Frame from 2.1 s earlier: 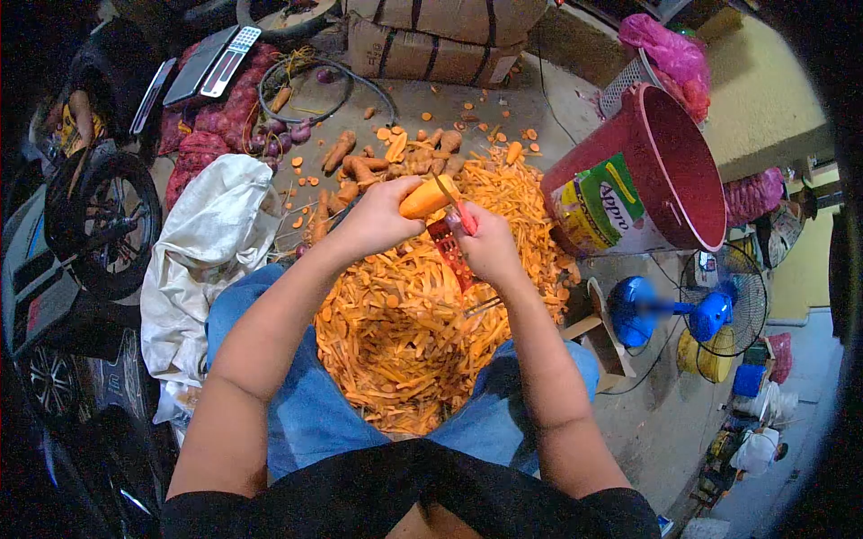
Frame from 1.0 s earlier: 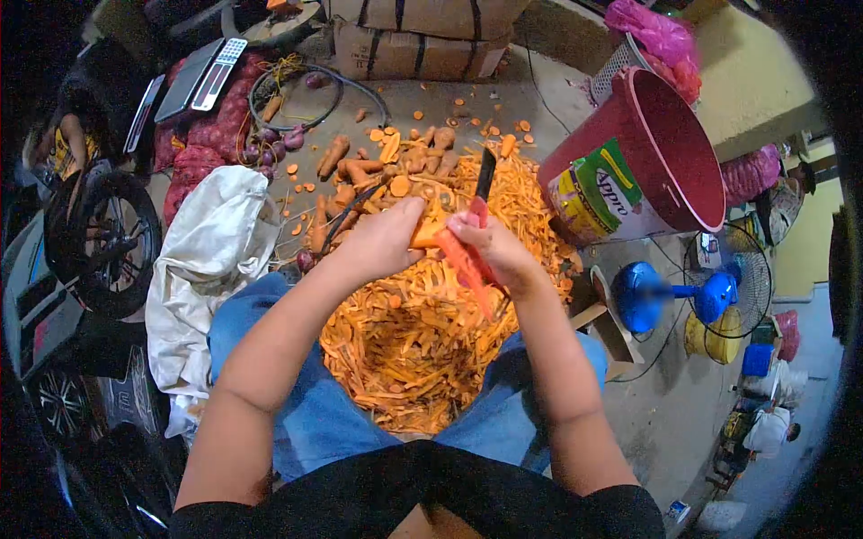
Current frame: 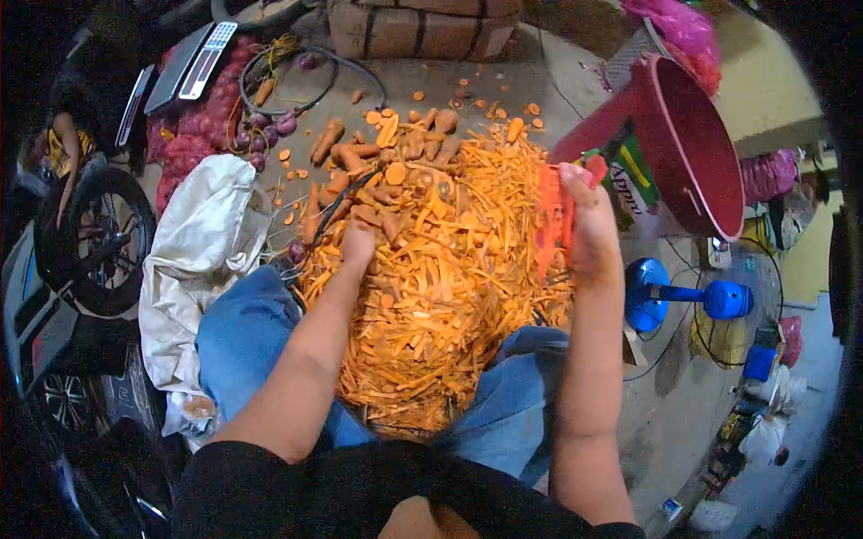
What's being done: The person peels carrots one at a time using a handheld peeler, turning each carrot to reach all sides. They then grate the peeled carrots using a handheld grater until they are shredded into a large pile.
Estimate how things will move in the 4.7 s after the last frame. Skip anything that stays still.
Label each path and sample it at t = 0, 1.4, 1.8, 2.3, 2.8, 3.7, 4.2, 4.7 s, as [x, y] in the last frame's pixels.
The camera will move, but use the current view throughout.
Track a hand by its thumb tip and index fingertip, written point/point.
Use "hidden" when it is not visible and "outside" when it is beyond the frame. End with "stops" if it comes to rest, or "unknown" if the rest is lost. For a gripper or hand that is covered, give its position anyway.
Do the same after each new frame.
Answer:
large thick carrot: [336, 185] [336, 185] [334, 184] [328, 188] [383, 276] [412, 335] [444, 377] [452, 388]
orange plastic peeler-grater: [549, 216] [510, 204] [505, 207] [512, 226] [540, 255] [467, 299] [563, 246] [569, 249]
red-handled knife: [600, 163] [542, 145] [534, 147] [541, 163] [604, 213] [537, 263] [611, 245] [614, 253]
left hand: [374, 228]/[368, 238] [321, 211]/[314, 213] [338, 216]/[325, 213] [341, 195]/[307, 174] [381, 233]/[424, 220] [400, 282]/[434, 290] [452, 321]/[474, 328] [457, 332]/[475, 334]
right hand: [565, 170]/[560, 175] [514, 160]/[519, 171] [507, 164]/[507, 174] [514, 181]/[515, 194] [570, 209]/[562, 216] [499, 263]/[484, 286] [593, 226]/[576, 226] [590, 228]/[577, 229]

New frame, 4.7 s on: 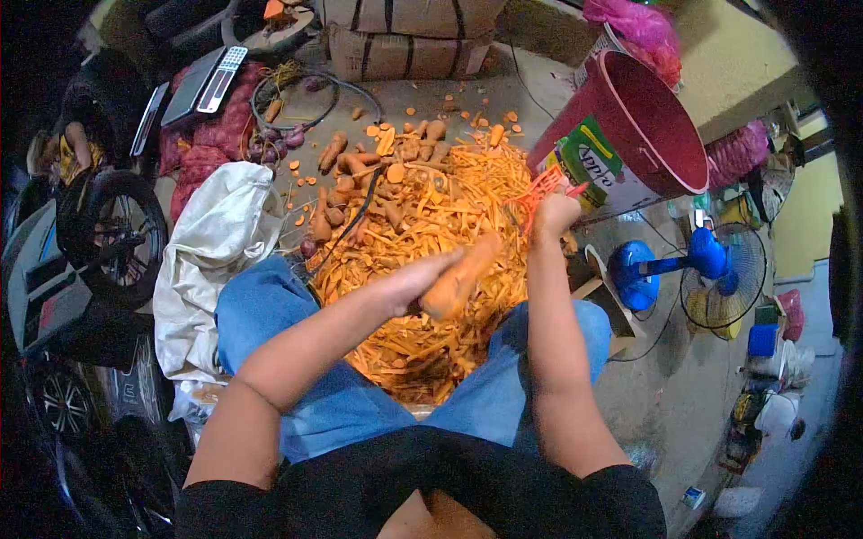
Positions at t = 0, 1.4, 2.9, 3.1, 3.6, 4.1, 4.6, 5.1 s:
large thick carrot: [460, 278] [455, 274] [448, 261] [462, 279] [458, 261] [450, 264] stops
orange plastic peeler-grater: [542, 193] [513, 188] [454, 222] [546, 187] [519, 184] [487, 198] [470, 206] [491, 197]
red-handled knife: [578, 190] [550, 180] [491, 192] [586, 184] [554, 177] [528, 179] [514, 183] [537, 183]
left hand: [459, 248]/[474, 259] [456, 245]/[471, 264] [444, 219]/[466, 233] [463, 246]/[477, 262] [453, 232]/[468, 254] [451, 228]/[467, 248] stops
right hand: [555, 173]/[546, 177] [539, 164]/[529, 168] [475, 187]/[472, 189] [568, 168]/[560, 171] [544, 161]/[534, 166] [516, 167]/[510, 173] [500, 169]/[494, 172] [521, 169]/[511, 174]

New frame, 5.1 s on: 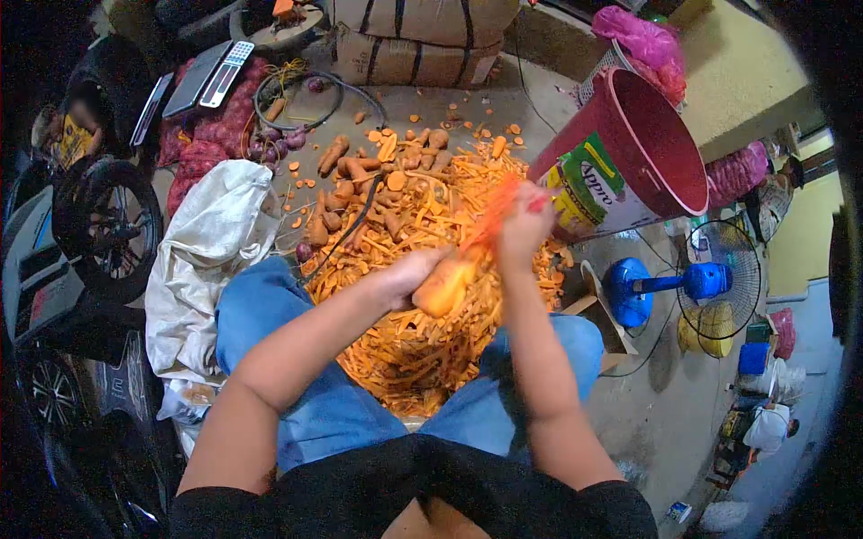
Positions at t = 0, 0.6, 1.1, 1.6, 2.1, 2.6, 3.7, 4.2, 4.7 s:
large thick carrot: [449, 280] [444, 257] [437, 265] [438, 255] [454, 272] [429, 275] [442, 278] [443, 278] [429, 260]
orange plastic peeler-grater: [495, 214] [513, 199] [457, 230] [484, 216] [525, 194] [444, 235] [474, 216] [452, 236] [447, 234]
red-handled knife: [542, 202] [557, 190] [512, 195] [540, 189] [567, 192] [499, 201] [520, 190] [502, 205] [503, 204]
left hand: [451, 247]/[469, 263] [433, 228]/[456, 245] [440, 225]/[464, 238] [441, 233]/[461, 250] [452, 241]/[471, 265] [433, 233]/[456, 248] [444, 244]/[461, 263] [449, 240]/[467, 251] [438, 218]/[460, 235]
right hand: [527, 187]/[517, 192] [542, 177]/[535, 185] [480, 189]/[480, 197] [508, 183]/[501, 188] [556, 181]/[546, 188] [470, 201]/[465, 206] [503, 180]/[500, 186] [480, 196]/[477, 203] [487, 192]/[481, 200]

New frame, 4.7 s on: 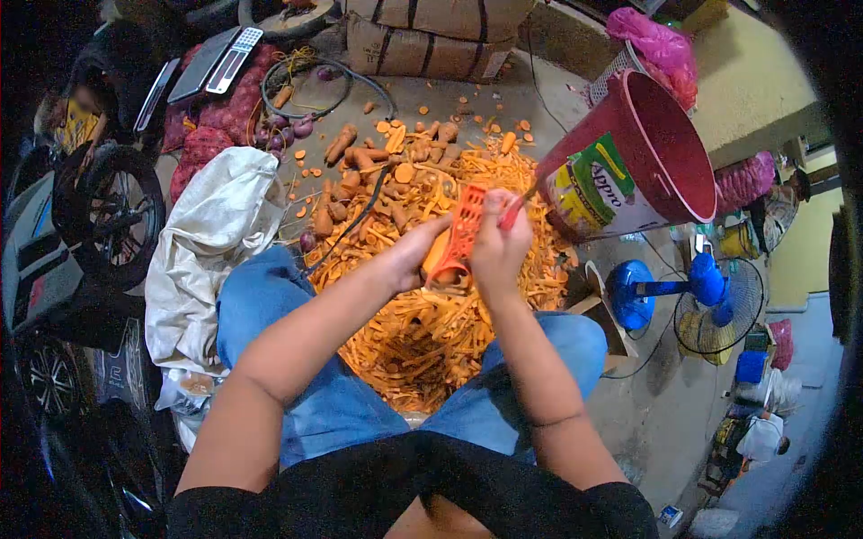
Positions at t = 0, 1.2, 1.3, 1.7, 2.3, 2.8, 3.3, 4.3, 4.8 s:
large thick carrot: [440, 256] [455, 278] [467, 291] [449, 272] [460, 276] [457, 275] [452, 270] [448, 276] [445, 277]
orange plastic peeler-grater: [461, 232] [504, 211] [565, 197] [471, 223] [525, 191] [485, 213] [485, 214] [465, 222] [453, 233]
red-handled knife: [519, 203] [563, 192] [608, 203] [521, 199] [571, 187] [539, 190] [538, 193] [513, 198] [497, 203]
left hand: [450, 214]/[472, 232] [458, 234]/[476, 257] [468, 252]/[483, 275] [447, 225]/[472, 240] [464, 241]/[481, 258] [453, 233]/[476, 247] [453, 228]/[474, 243] [441, 224]/[470, 236] [455, 233]/[476, 247]
right hand: [504, 191]/[497, 198] [537, 182]/[530, 193] [593, 182]/[581, 185] [503, 185]/[499, 192] [557, 172]/[550, 174] [521, 176]/[516, 183] [523, 184]/[515, 185] [496, 184]/[489, 193] [486, 186]/[484, 190]

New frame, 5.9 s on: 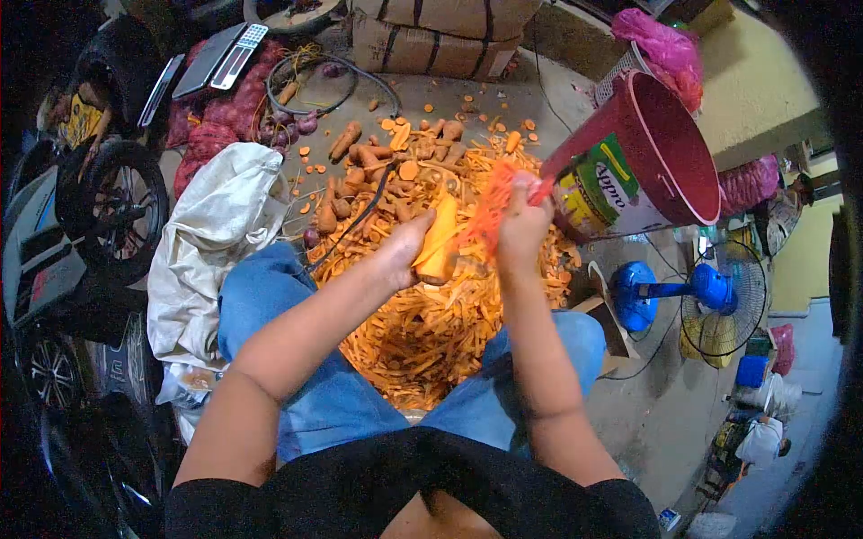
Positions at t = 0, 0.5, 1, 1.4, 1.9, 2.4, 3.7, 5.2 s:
large thick carrot: [437, 241] [442, 251] [444, 257] [442, 249] [442, 269] [446, 279] [437, 222] [430, 193]
orange plastic peeler-grater: [491, 208] [521, 194] [562, 193] [530, 196] [554, 196] [517, 195] [475, 264] [455, 249]
red-handled knife: [546, 186] [572, 184] [606, 194] [579, 187] [600, 194] [563, 186] [477, 221] [457, 200]
left hand: [433, 212]/[454, 224] [445, 222]/[463, 240] [454, 231]/[470, 244] [444, 218]/[458, 231] [458, 231]/[471, 254] [461, 238]/[475, 258] [451, 239]/[443, 199] [420, 223]/[418, 188]
right hand: [521, 176]/[513, 183] [552, 170]/[539, 176] [591, 179]/[578, 186] [560, 171]/[543, 176] [582, 178]/[569, 183] [545, 170]/[537, 181] [472, 237]/[471, 232] [461, 223]/[462, 220]

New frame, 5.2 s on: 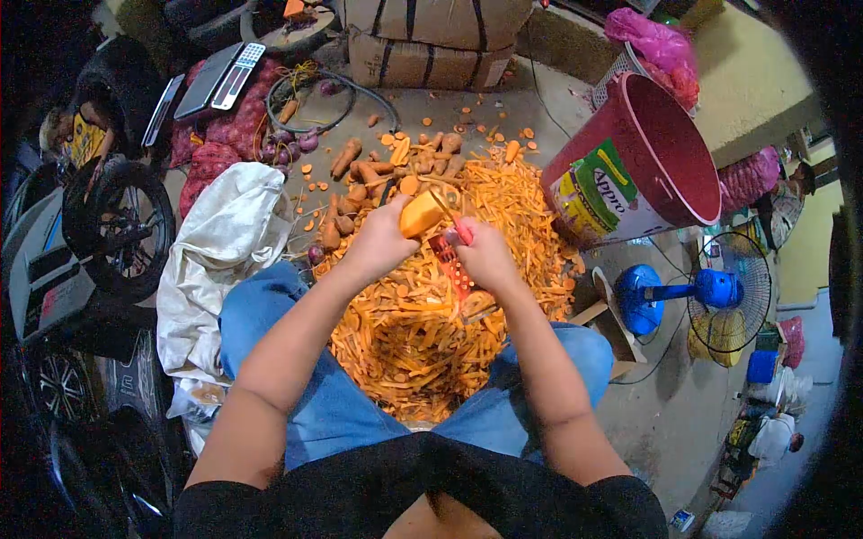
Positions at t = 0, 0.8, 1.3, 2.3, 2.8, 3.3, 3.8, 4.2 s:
large thick carrot: [425, 212] [430, 232] [419, 257] hidden hidden hidden hidden hidden
orange plastic peeler-grater: [452, 265] [451, 291] [449, 289] [532, 225] [503, 233] [524, 232] [516, 222] [512, 230]
red-handled knife: [452, 217] [449, 256] [465, 225] [568, 167] [500, 195] [522, 198] [514, 192] [512, 201]
left hand: [416, 241]/[412, 206] [445, 259]/[442, 219] [415, 272]/[417, 232] [403, 241]/[389, 227] [399, 243]/[398, 247] [368, 195]/[366, 198] [348, 208]/[332, 203] [362, 203]/[344, 196]
right hand: [456, 239]/[457, 237] [436, 264]/[443, 264] [445, 240]/[439, 250] [542, 177]/[537, 183] [500, 206]/[505, 208] [523, 210]/[524, 207] [514, 201]/[516, 197] [512, 212]/[514, 207]

